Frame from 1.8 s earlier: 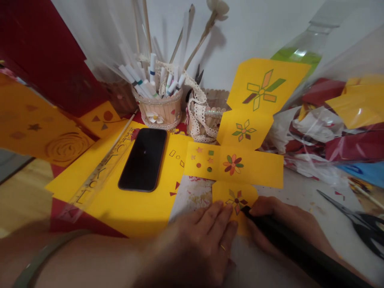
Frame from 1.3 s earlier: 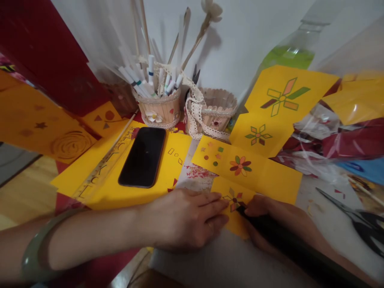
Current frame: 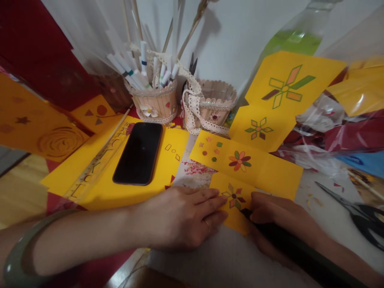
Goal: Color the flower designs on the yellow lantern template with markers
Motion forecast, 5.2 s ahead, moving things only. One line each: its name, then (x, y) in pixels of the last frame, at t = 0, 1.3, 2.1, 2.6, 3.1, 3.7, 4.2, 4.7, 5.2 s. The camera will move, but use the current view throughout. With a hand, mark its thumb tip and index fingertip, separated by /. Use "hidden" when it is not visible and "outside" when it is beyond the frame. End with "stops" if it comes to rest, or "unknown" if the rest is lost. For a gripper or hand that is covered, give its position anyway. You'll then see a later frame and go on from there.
yellow lantern template with flower designs: (244, 154) (234, 148) stops
black marker pen: (295, 251) (299, 236) (294, 240) (294, 241) (296, 243) (322, 235) (328, 236) (334, 231) (331, 236)
left hand: (217, 222)/(225, 213) (236, 249)/(230, 213) (235, 248)/(230, 213) (235, 248)/(231, 212) (235, 247)/(230, 213) (233, 249)/(229, 214) stops
right hand: (253, 219)/(260, 231) (253, 204)/(257, 202) (254, 211)/(259, 212) (254, 212)/(259, 211) (254, 211)/(260, 212) (255, 204)/(260, 206) (255, 204)/(262, 207) (258, 201)/(268, 202) (253, 203)/(261, 205)

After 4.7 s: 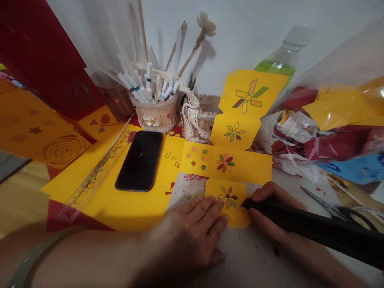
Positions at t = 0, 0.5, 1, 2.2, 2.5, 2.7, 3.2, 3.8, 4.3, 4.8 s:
yellow lantern template with flower designs: (228, 155) (228, 155) (227, 156) (231, 158) (210, 175) (206, 172) stops
black marker pen: (312, 229) (309, 233) (307, 230) (338, 230) (370, 226) (375, 226) (331, 240) (317, 229) (310, 222) (306, 229)
left hand: (229, 250)/(226, 217) (228, 249)/(226, 217) (229, 250)/(226, 217) (219, 226)/(220, 217) (232, 267)/(236, 251) (235, 263)/(242, 246) (229, 260)/(236, 247) (228, 254)/(233, 246) (225, 245)/(239, 230) (224, 244)/(235, 231)
right hand: (250, 204)/(259, 206) (246, 207)/(253, 209) (245, 206)/(252, 203) (255, 195)/(265, 193) (256, 196)/(260, 192) (262, 198)/(270, 192) (254, 216)/(261, 213) (258, 212)/(268, 213) (262, 203)/(271, 200) unknown

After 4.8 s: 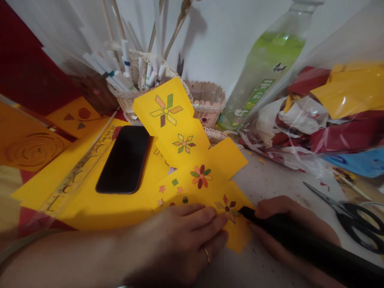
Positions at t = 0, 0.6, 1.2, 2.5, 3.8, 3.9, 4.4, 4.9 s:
yellow lantern template with flower designs: (196, 168) (196, 168) (197, 168) (196, 168) (179, 193) stops
black marker pen: (312, 237) (305, 248) (295, 247) (294, 256) (309, 266) (308, 265) (308, 270) (308, 271)
left hand: (216, 252)/(229, 234) (216, 250)/(227, 233) (215, 250)/(227, 234) (212, 247)/(225, 234) (223, 272)/(231, 248) (222, 270)/(233, 245) (218, 266)/(231, 242) (219, 267)/(232, 243)

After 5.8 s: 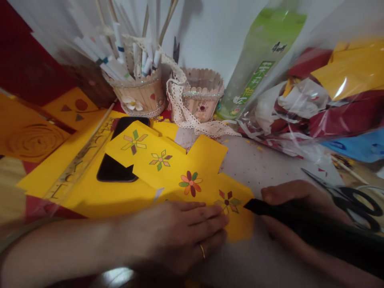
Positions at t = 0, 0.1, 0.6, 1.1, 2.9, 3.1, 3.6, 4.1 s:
black marker pen: (309, 238) (310, 237) (301, 246) (300, 247) (306, 229) (317, 214) (286, 242) (280, 241)
left hand: (209, 253)/(227, 236) (207, 250)/(224, 235) stops

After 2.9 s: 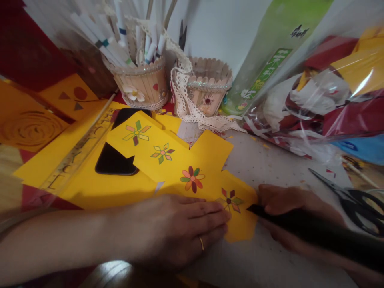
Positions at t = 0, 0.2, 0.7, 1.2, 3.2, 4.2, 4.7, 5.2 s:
black marker pen: (317, 232) (332, 217) (294, 245) (286, 243) (328, 231) outside outside outside
left hand: (207, 243)/(226, 232) (207, 245)/(226, 232) (208, 246)/(227, 233) (209, 245)/(226, 230) (208, 243)/(226, 231) (222, 225)/(230, 205) (232, 227)/(230, 205) (246, 218)/(232, 204)
right hand: (257, 210)/(271, 215) (277, 205)/(292, 199) (249, 212)/(254, 206) (248, 215)/(254, 211) (262, 204)/(276, 199) (269, 191)/(262, 182) (269, 200)/(257, 186) (269, 205)/(260, 189)

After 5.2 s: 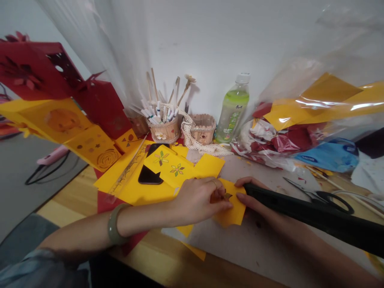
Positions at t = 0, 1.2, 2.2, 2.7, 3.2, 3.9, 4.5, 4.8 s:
yellow lantern template with flower designs: (191, 174) (194, 183) stops
black marker pen: (313, 214) hidden (287, 209) (278, 208) (276, 208) (279, 215) stops
left hand: (230, 204)/(223, 198) (210, 223)/(217, 199) (221, 214)/(233, 204) stops

